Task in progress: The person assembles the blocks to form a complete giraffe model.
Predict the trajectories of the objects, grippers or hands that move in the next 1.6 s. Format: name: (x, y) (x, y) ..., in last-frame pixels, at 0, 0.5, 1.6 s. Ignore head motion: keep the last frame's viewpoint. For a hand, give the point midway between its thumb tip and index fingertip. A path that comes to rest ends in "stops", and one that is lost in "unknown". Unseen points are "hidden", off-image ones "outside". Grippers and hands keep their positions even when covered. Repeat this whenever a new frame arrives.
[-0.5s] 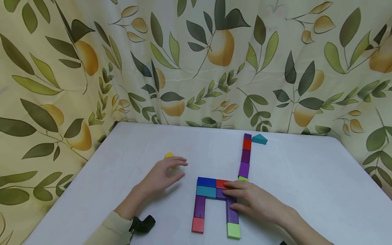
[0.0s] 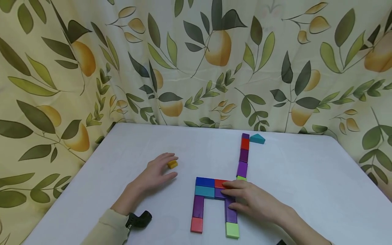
yellow rectangular block: (171, 163) (168, 167) (174, 180)
left hand: (185, 166) (178, 170) (183, 182)

